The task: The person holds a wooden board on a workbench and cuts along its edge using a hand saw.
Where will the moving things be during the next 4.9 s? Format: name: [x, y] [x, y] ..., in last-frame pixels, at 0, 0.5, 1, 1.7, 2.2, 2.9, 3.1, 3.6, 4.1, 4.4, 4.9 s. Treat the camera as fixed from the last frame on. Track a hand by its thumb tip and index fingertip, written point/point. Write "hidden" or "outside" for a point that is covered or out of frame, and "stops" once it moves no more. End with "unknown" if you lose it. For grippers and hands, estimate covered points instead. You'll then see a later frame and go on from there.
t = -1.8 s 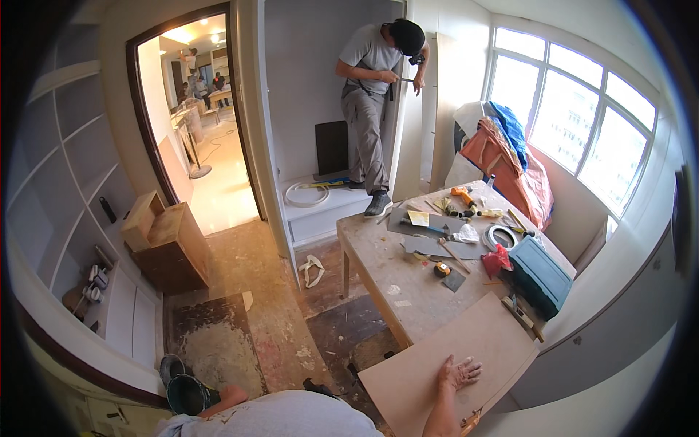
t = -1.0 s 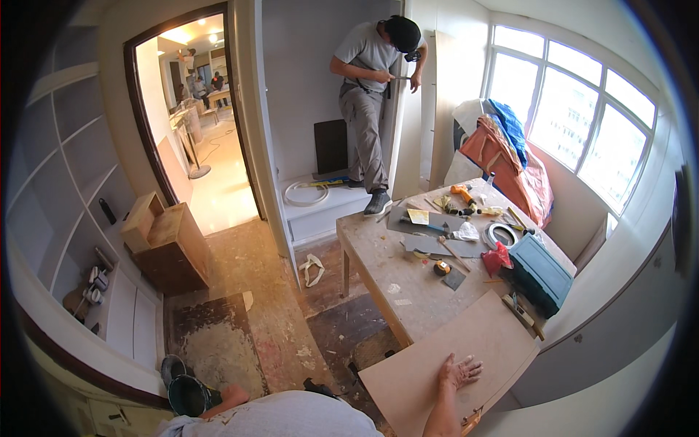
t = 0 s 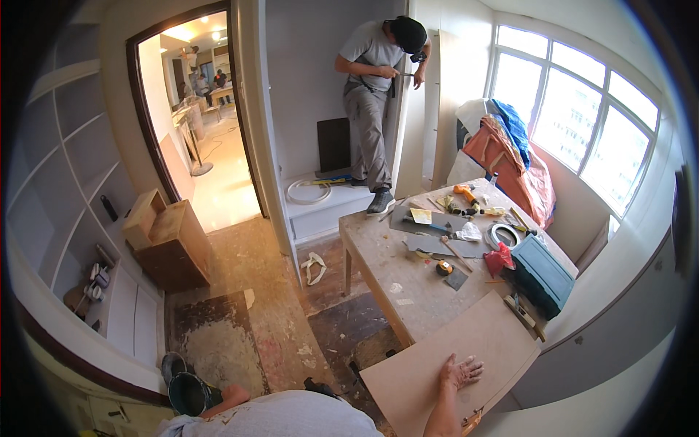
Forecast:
hand saw with orange wooden handle: [471, 420] [471, 420] [471, 420] [471, 420] [471, 420] [474, 418] [476, 419] outside outside [475, 421] [475, 420]
left hand: [245, 394]/[239, 392] [244, 390]/[238, 389] [246, 389]/[239, 389] [259, 373]/[253, 371] [306, 339]/[295, 341] [467, 385]/[477, 364] [469, 388]/[478, 362] unknown

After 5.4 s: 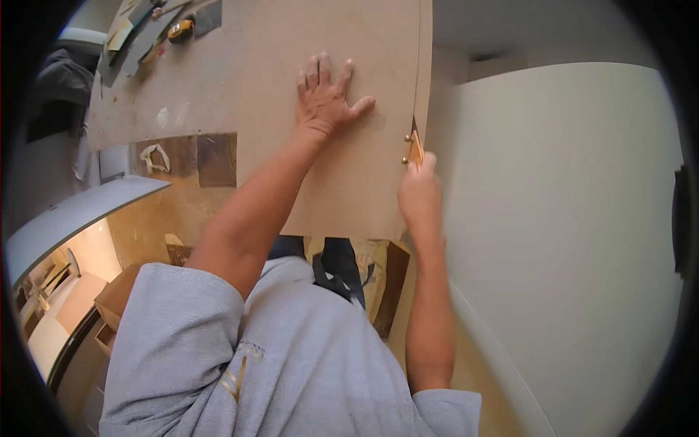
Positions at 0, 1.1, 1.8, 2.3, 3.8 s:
hand saw with orange wooden handle: [415, 144] [412, 151] [411, 137] [413, 163] [418, 240]
right hand: [413, 160]/[418, 162] [412, 166]/[415, 172] [411, 148]/[418, 150] [417, 188]/[423, 178] [418, 263]/[429, 241]

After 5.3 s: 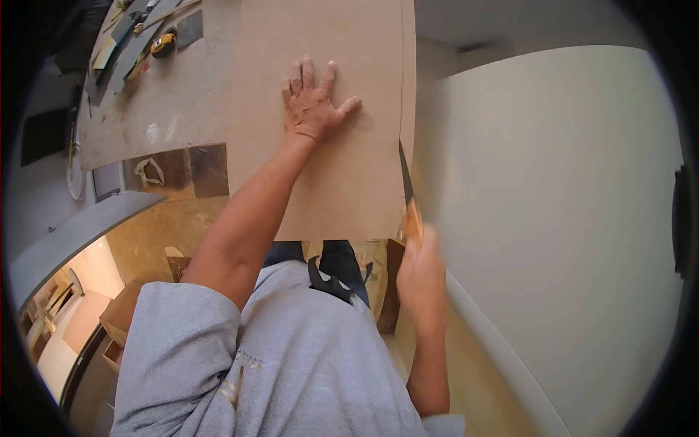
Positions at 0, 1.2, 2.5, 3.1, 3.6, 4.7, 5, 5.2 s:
hand saw with orange wooden handle: [412, 214] [414, 253] [416, 154] [408, 150] [413, 212] [409, 210] [408, 183] [410, 238]
right hand: [413, 238]/[419, 230] [410, 272]/[415, 262] [413, 167]/[418, 169] [407, 159]/[415, 162] [416, 238]/[424, 214] [411, 235]/[419, 207] [414, 203]/[417, 176] [413, 263]/[420, 235]

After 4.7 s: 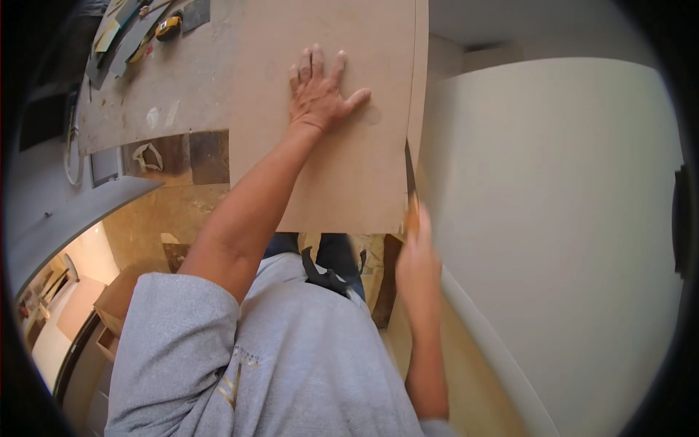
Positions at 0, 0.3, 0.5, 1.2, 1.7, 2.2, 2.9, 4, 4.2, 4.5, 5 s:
hand saw with orange wooden handle: [413, 208] [413, 180] [413, 236] [419, 153] [413, 163] [409, 184] [421, 151] [418, 155] [412, 247] [418, 152] [421, 151]
right hand: [414, 233]/[423, 204] [418, 200]/[422, 173] [415, 261]/[423, 233] [417, 171]/[427, 147] [415, 182]/[421, 159] [411, 208]/[418, 183] [425, 166]/[427, 147] [420, 172]/[426, 152] [413, 275]/[425, 243] [423, 163]/[428, 141] [422, 162]/[429, 141]

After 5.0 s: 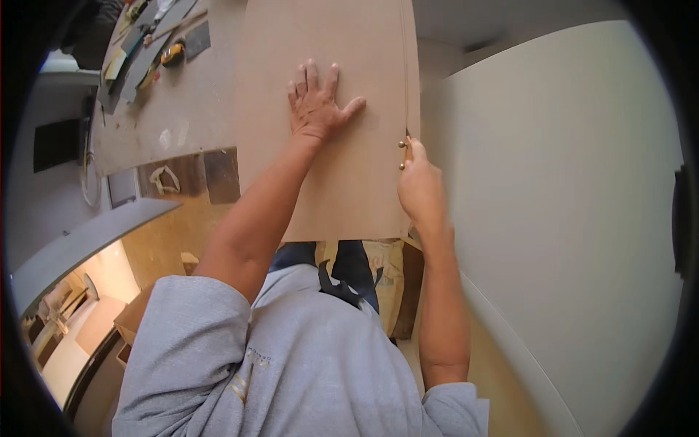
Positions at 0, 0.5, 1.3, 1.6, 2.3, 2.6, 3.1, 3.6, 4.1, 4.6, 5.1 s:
hand saw with orange wooden handle: [408, 147] [402, 160] [403, 180] [400, 169] [405, 147] [409, 244] [413, 258] [409, 254] [406, 225] [402, 194] [404, 169]
right hand: [411, 158]/[415, 136] [403, 180]/[407, 161] [407, 198]/[412, 172] [405, 192]/[410, 169] [412, 163]/[414, 145] [410, 272]/[422, 239] [414, 279]/[422, 244] [411, 282]/[416, 253] [409, 250]/[415, 216] [406, 215]/[410, 189] [406, 189]/[412, 159]

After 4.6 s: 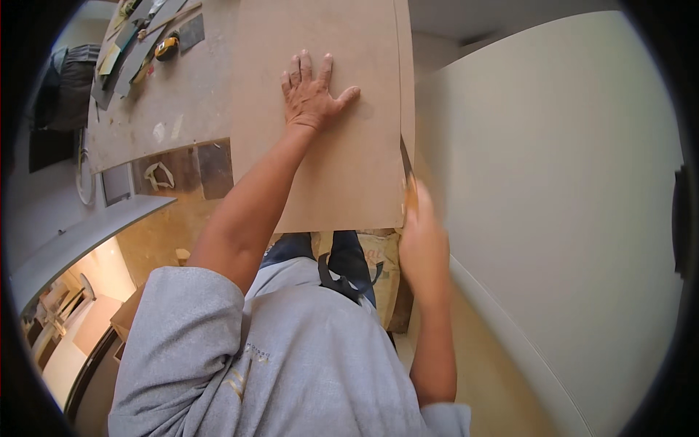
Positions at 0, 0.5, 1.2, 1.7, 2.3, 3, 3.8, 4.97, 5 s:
hand saw with orange wooden handle: [411, 187] [414, 162] [416, 241] [414, 211] [416, 239] [415, 225] [417, 155] [410, 206] [412, 227]
right hand: [414, 208]/[419, 183] [415, 182]/[423, 152] [416, 275]/[425, 242] [416, 236]/[425, 206] [420, 270]/[429, 235] [414, 254]/[423, 225] [420, 169]/[427, 142] [416, 223]/[421, 194] [415, 249]/[420, 217]

